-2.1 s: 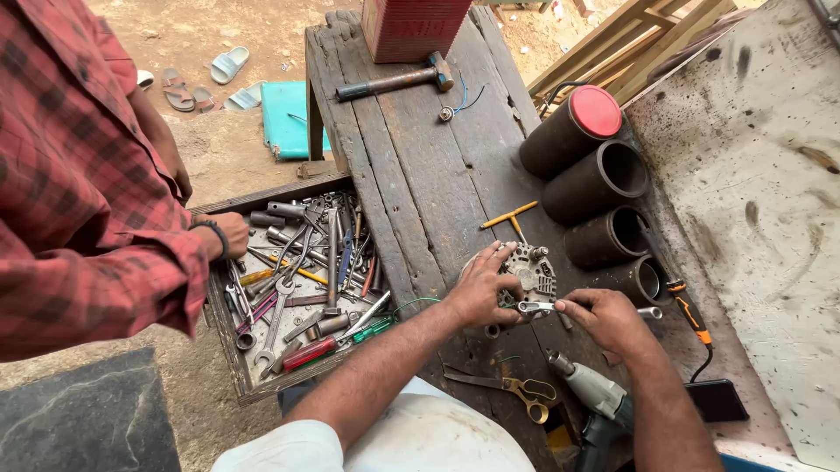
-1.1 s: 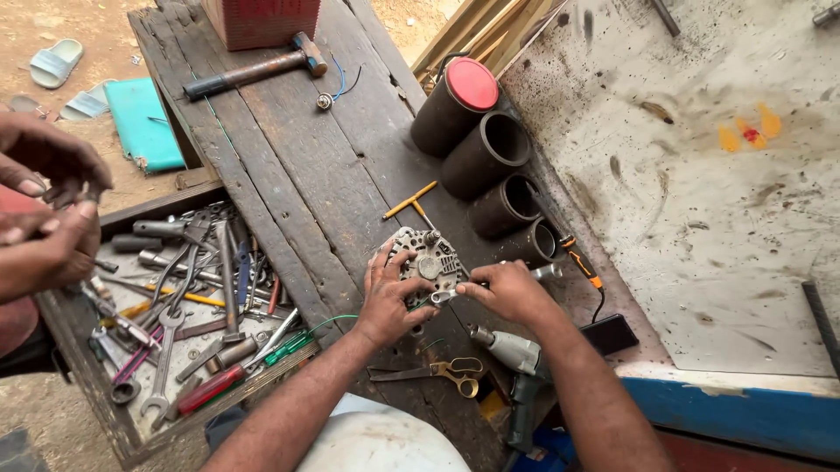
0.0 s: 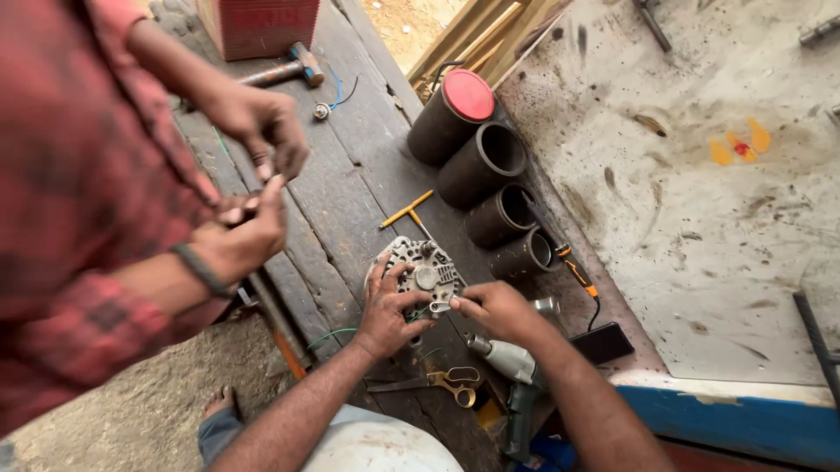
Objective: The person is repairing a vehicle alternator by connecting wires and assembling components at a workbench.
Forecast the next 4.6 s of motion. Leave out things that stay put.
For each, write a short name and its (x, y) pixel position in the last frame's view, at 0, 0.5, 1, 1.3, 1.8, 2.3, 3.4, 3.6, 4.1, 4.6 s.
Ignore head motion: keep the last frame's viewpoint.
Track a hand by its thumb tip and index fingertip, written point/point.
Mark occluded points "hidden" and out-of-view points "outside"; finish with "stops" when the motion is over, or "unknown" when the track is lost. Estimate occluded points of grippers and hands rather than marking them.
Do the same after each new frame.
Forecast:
silver ring spanner: (493, 305) (478, 295) (465, 367) (466, 384) (497, 311) (492, 312) (476, 330) (465, 322) (439, 295) (415, 300)
grey vehicle alternator: (420, 278) (423, 280) (420, 277) (420, 280) (422, 279) (421, 270) (421, 266) (418, 264) (413, 259) (411, 262)
left hand: (432, 326)/(429, 303) (430, 332)/(432, 306) (434, 327)/(433, 305) (436, 328)/(432, 305) (433, 330)/(431, 304) (435, 325)/(431, 301) (433, 324)/(431, 302) (433, 324)/(430, 302) (431, 323)/(426, 295) (432, 326)/(421, 288)
right hand: (453, 303)/(465, 307) (448, 304)/(460, 297) (455, 335)/(451, 347) (464, 334)/(453, 340) (454, 304)/(467, 303) (455, 310)/(467, 320) (451, 326)/(443, 332) (450, 327)/(442, 332) stops

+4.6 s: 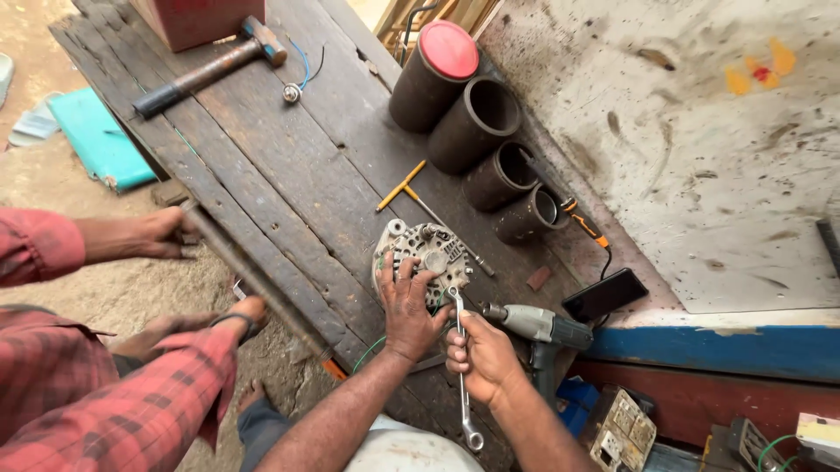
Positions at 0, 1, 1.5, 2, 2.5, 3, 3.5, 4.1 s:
silver ring spanner: (463, 368) (607, 367) (598, 393) stops
brass-handled scissors: (433, 362) (433, 362) (459, 345) (457, 365) (467, 386) (525, 385) (482, 382) (483, 365)
green wire: (370, 346) (456, 311) (393, 328) (403, 325) (417, 329) (466, 354) (486, 340) (499, 346)
grey vehicle alternator: (427, 264) (457, 288) stops
left hand: (452, 308)/(435, 274) (454, 291)/(461, 295) (392, 340)/(386, 332) (401, 331)/(401, 323) (414, 331)/(412, 325) (441, 336)/(440, 328) (459, 331)/(455, 326) (470, 337)/(466, 335)
right hand: (466, 313)/(457, 316) (481, 343)/(483, 327) (488, 361)/(476, 335) (481, 392)/(467, 360) (487, 413)/(481, 387) (537, 433)/(518, 396) (500, 426)/(469, 392) (491, 402)/(469, 385)

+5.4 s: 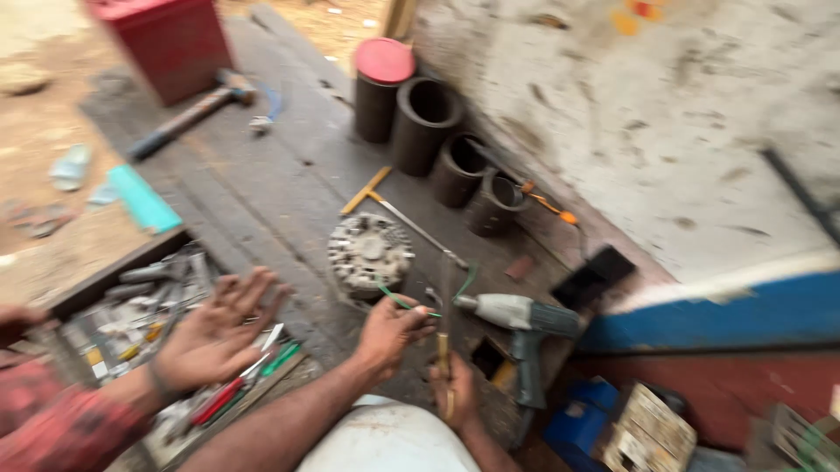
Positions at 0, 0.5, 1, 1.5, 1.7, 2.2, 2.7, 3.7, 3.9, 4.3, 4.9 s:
brass-handled scissors: (444, 341) (440, 338) (443, 318) (436, 327) (436, 326) (435, 330) (435, 330) (457, 370) (447, 372) (431, 379) (431, 379)
green wire: (433, 313) (439, 301) (433, 292) (434, 299) (436, 299) (435, 299) (435, 299) (431, 304) (429, 306) (431, 316) (421, 323)
left hand: (420, 309)/(415, 304) (425, 301)/(422, 303) (419, 300)/(420, 290) (416, 308)/(418, 300) (416, 309)/(418, 302) (415, 312)/(416, 307) (414, 311)/(415, 309) (412, 313)/(411, 306) (409, 312)/(407, 306) (413, 315)/(413, 308) (406, 329)/(406, 321)
right hand: (431, 365)/(430, 360) (425, 360)/(444, 343) (431, 347)/(445, 334) (416, 357)/(447, 327) (416, 358)/(442, 333) (417, 354)/(441, 336) (424, 349)/(441, 335) (440, 402)/(470, 390) (436, 417)/(471, 382) (434, 349)/(448, 316) (426, 327)/(427, 323)

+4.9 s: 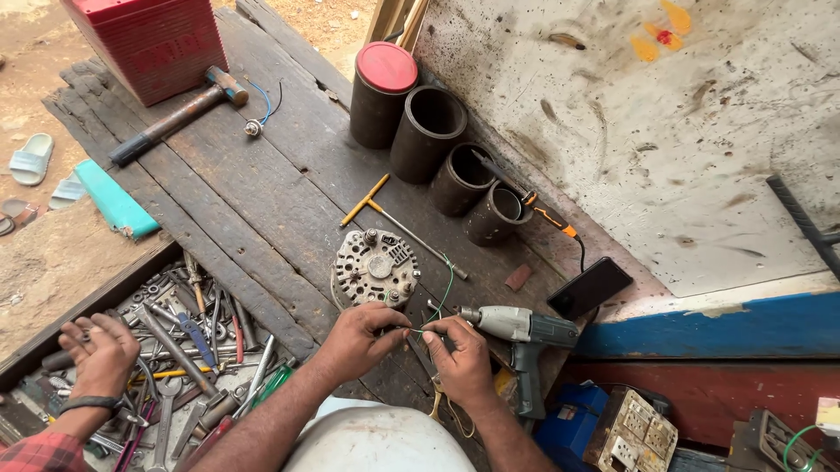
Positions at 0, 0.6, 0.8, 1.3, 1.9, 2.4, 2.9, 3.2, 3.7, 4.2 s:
green wire: (420, 330) (418, 332) (415, 333) (386, 344) (384, 349) (377, 313) (383, 313) (384, 312) (387, 314) (376, 309)
left hand: (405, 336)/(404, 328) (403, 334)/(403, 329) (395, 333)/(392, 320) (376, 334)/(382, 340) (372, 336)/(376, 335) (366, 320)/(367, 317) (367, 316)/(370, 314) (368, 315)/(369, 313) (366, 315)/(368, 314) (366, 321)/(366, 321)
right hand: (425, 335)/(426, 330) (429, 335)/(425, 343) (427, 335)/(418, 349) (387, 359)/(388, 353) (393, 356)/(396, 348) (377, 329)/(377, 320) (376, 322)/(375, 315) (379, 320)/(377, 313) (384, 321)/(380, 315) (374, 340)/(375, 318)

